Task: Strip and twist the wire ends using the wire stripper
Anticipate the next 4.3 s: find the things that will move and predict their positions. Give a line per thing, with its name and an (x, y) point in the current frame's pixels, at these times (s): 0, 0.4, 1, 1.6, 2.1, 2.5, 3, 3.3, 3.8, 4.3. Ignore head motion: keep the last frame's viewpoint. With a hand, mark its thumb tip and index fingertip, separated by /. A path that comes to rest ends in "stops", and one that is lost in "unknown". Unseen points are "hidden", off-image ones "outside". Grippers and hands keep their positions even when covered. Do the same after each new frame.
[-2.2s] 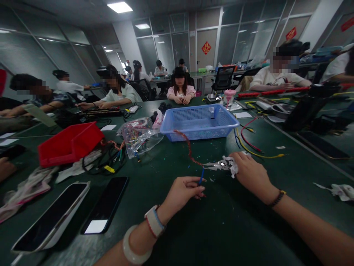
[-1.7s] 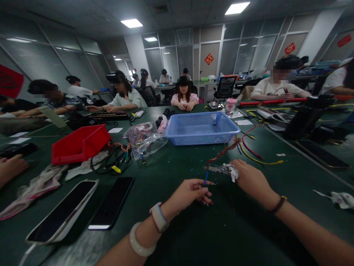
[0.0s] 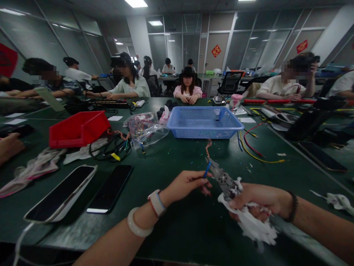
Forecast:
blue wire with exposed twisted copper: (209, 159) (207, 155) (209, 155) (214, 165) (215, 168) (215, 168) (212, 170) (212, 170) (208, 172) (207, 172)
wire stripper wrapped in white tissue: (233, 191) (232, 186) (246, 158) (224, 162) (223, 164) stops
left hand: (209, 183)/(214, 179) (205, 175)/(209, 170) (203, 172)/(209, 168) (206, 174)/(211, 173) (205, 177)/(213, 178) (206, 177)/(212, 179) (206, 176)/(212, 178) (207, 176)/(211, 178) (207, 176)/(209, 183) (207, 176)/(208, 184)
right hand: (233, 206)/(239, 218) (229, 197)/(233, 203) (239, 162)/(244, 167) (231, 165)/(223, 153) (230, 169)/(219, 153) (230, 169)/(221, 156) (229, 164)/(224, 159) (230, 163)/(226, 158) (228, 165)/(224, 159) (228, 165)/(226, 163)

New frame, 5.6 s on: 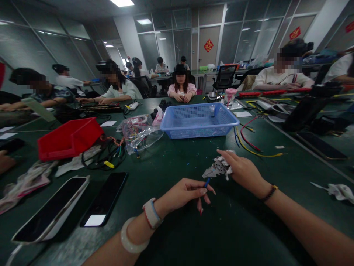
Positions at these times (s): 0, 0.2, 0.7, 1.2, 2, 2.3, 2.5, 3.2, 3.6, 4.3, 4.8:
blue wire with exposed twisted copper: (208, 180) (206, 175) (203, 170) (206, 166) (194, 158) (193, 158) (196, 159) (207, 161) (208, 162) (209, 165) (205, 160)
wire stripper wrapped in white tissue: (222, 166) (221, 165) (219, 161) (219, 163) (212, 163) (212, 164) (215, 164) (221, 161) (221, 163) (222, 162) (231, 154)
left hand: (209, 192)/(214, 193) (207, 188)/(212, 189) (203, 182)/(208, 182) (207, 188)/(210, 187) (202, 183)/(206, 180) (203, 184)/(207, 181) (205, 186)/(209, 183) (205, 186)/(209, 185) (206, 187)/(210, 185) (207, 188)/(211, 186) (206, 186)/(209, 183)
right hand: (233, 166)/(218, 152) (230, 166)/(218, 154) (229, 164)/(219, 157) (229, 165)/(219, 155) (226, 164)/(216, 153) (225, 163)/(217, 156) (225, 162)/(220, 159) (231, 162)/(219, 151) (231, 160)/(224, 156) (231, 161)/(223, 156) (236, 155)/(232, 150)

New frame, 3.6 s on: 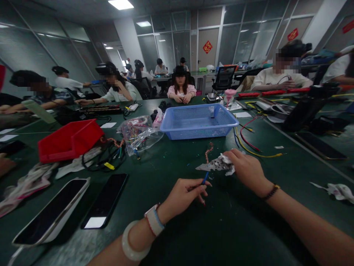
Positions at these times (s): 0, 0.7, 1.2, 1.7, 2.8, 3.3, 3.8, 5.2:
blue wire with exposed twisted copper: (208, 163) (209, 166) (205, 161) (202, 161) (202, 160) (198, 158) (201, 157) (208, 154)
wire stripper wrapped in white tissue: (221, 163) (222, 163) (231, 154) (226, 157) (227, 159) (226, 159) (228, 158) (225, 164)
left hand: (206, 188)/(210, 186) (207, 189)/(212, 186) (207, 187)/(209, 184) (204, 183)/(205, 182) (200, 180)/(205, 180) (199, 175)/(203, 176) (200, 180)/(204, 176) (198, 174)/(201, 172)
right hand: (231, 161)/(224, 157) (231, 161)/(223, 156) (236, 155)/(232, 151) (233, 157)/(227, 148) (235, 161)/(229, 155) (231, 160)/(227, 154) (232, 160)/(227, 153) (231, 166)/(223, 162)

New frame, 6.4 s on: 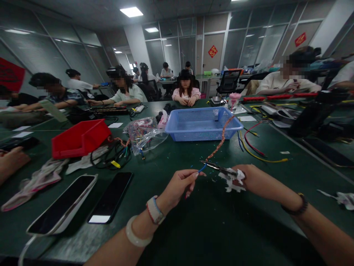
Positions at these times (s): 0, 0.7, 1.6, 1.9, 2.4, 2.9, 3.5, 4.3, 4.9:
blue wire with exposed twisted copper: (212, 154) (211, 155) (213, 160) (212, 159) (212, 159) (212, 158) (207, 162) (208, 156) (209, 158)
wire stripper wrapped in white tissue: (232, 175) (231, 177) (230, 177) (231, 176) (230, 176) (231, 178) (226, 185) (222, 181) (220, 184)
left hand: (199, 174)/(204, 173) (198, 174)/(204, 176) (199, 175)/(205, 178) (199, 175)/(205, 178) (199, 175)/(205, 179) (199, 175)/(205, 179) (202, 181)/(208, 182) (197, 170)/(204, 179) (195, 169)/(199, 179)
right hand: (232, 181)/(232, 183) (238, 186)/(229, 187) (241, 186)/(230, 188) (240, 184)/(229, 185) (240, 185)/(228, 184) (237, 186)/(230, 188) (226, 201)/(229, 201) (221, 194)/(224, 195) (222, 190)/(219, 191)

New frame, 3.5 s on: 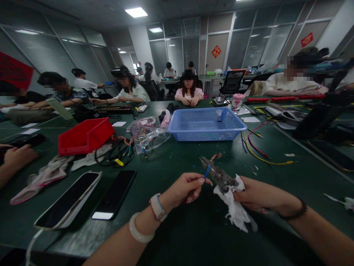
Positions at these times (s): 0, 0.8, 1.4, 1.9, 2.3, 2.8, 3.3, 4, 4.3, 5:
left hand: (205, 181)/(211, 182) (201, 170)/(207, 179) (198, 169)/(202, 179) stops
right hand: (229, 201)/(232, 203) (224, 194)/(227, 195) (226, 191)/(222, 192) (227, 191)/(221, 191) (226, 191)/(222, 191) (226, 191)/(222, 191) (226, 191)/(220, 190) (226, 191)/(222, 192) stops

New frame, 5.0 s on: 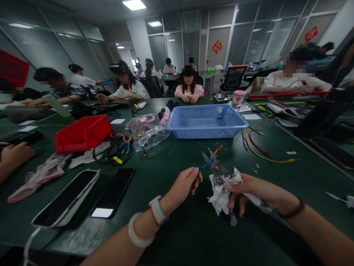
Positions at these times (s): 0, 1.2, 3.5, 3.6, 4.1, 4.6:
blue wire with exposed twisted copper: (213, 157) (212, 158) (210, 155) (210, 155) (201, 148) (210, 153)
wire stripper wrapped in white tissue: (223, 184) (223, 184) (224, 183) (222, 183) (222, 183) (238, 159)
left hand: (200, 168)/(201, 180) (200, 168)/(201, 180) (199, 167)/(200, 180) (198, 166)/(200, 179) (192, 163)/(195, 173) (198, 167)/(200, 178)
right hand: (226, 188)/(221, 191) (225, 189)/(221, 193) (224, 187)/(216, 194) (222, 187)/(219, 195) (226, 191)/(219, 194) (236, 170)/(229, 156)

